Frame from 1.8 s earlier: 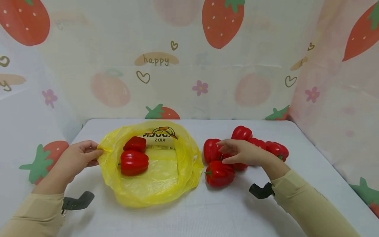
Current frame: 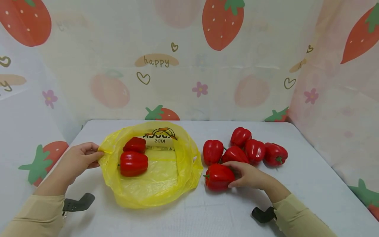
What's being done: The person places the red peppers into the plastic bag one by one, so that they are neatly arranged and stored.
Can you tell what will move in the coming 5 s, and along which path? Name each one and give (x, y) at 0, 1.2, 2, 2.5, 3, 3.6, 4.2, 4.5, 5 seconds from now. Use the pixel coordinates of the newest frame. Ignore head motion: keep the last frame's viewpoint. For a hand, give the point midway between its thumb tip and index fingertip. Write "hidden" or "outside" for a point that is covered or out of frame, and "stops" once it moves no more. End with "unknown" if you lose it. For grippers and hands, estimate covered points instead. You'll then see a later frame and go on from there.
red bell pepper: (220, 178) (219, 169) (210, 159) (191, 155) (164, 159) (141, 164) (129, 173) (128, 179) (134, 181)
right hand: (219, 172) (220, 164) (212, 154) (194, 150) (170, 152) (149, 157) (137, 164) (137, 169) (140, 170)

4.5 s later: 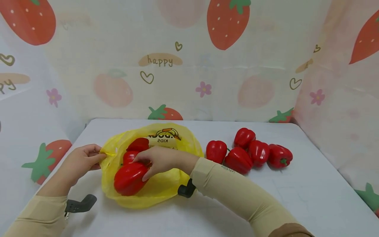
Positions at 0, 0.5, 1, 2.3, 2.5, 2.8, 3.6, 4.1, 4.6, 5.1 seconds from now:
red bell pepper: (131, 178) (137, 181) (137, 183) (137, 187) stops
right hand: (140, 169) (143, 170) (144, 174) (151, 178) (151, 177) (154, 171) (180, 147) (208, 138) (243, 134) (267, 138)

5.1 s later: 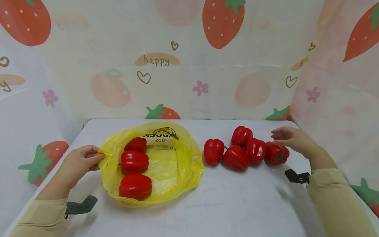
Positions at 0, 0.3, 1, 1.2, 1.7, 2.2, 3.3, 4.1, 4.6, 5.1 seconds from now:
red bell pepper: (276, 153) (276, 153) (276, 153) (276, 153) (279, 152) hidden (278, 148) (276, 137) (263, 134) (246, 131)
right hand: (264, 136) (268, 139) (268, 145) (269, 147) (272, 148) unknown

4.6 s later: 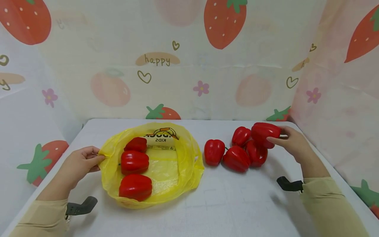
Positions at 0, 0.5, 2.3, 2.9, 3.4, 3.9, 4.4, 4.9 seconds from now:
red bell pepper: (265, 135) (248, 132) (170, 139) (161, 141) (162, 146) (162, 151) stops
right hand: (263, 131) (247, 128) (174, 135) (164, 138) (165, 141) (164, 145) stops

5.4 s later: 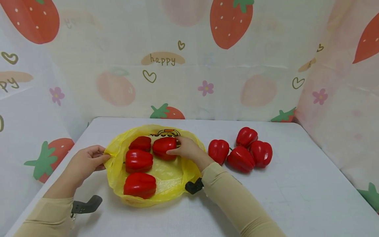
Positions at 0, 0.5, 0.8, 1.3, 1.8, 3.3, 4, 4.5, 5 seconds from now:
right hand: (170, 143) (171, 142) (172, 140) (173, 140) (175, 135) (209, 126) (246, 129) (253, 138) (253, 142)

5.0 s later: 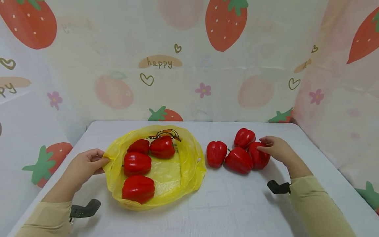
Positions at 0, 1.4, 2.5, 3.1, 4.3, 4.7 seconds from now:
red bell pepper: (259, 155) (265, 161) (267, 161) (261, 151) (198, 143) (178, 150)
right hand: (251, 142) (262, 149) (262, 155) (258, 148) (200, 141) (180, 146)

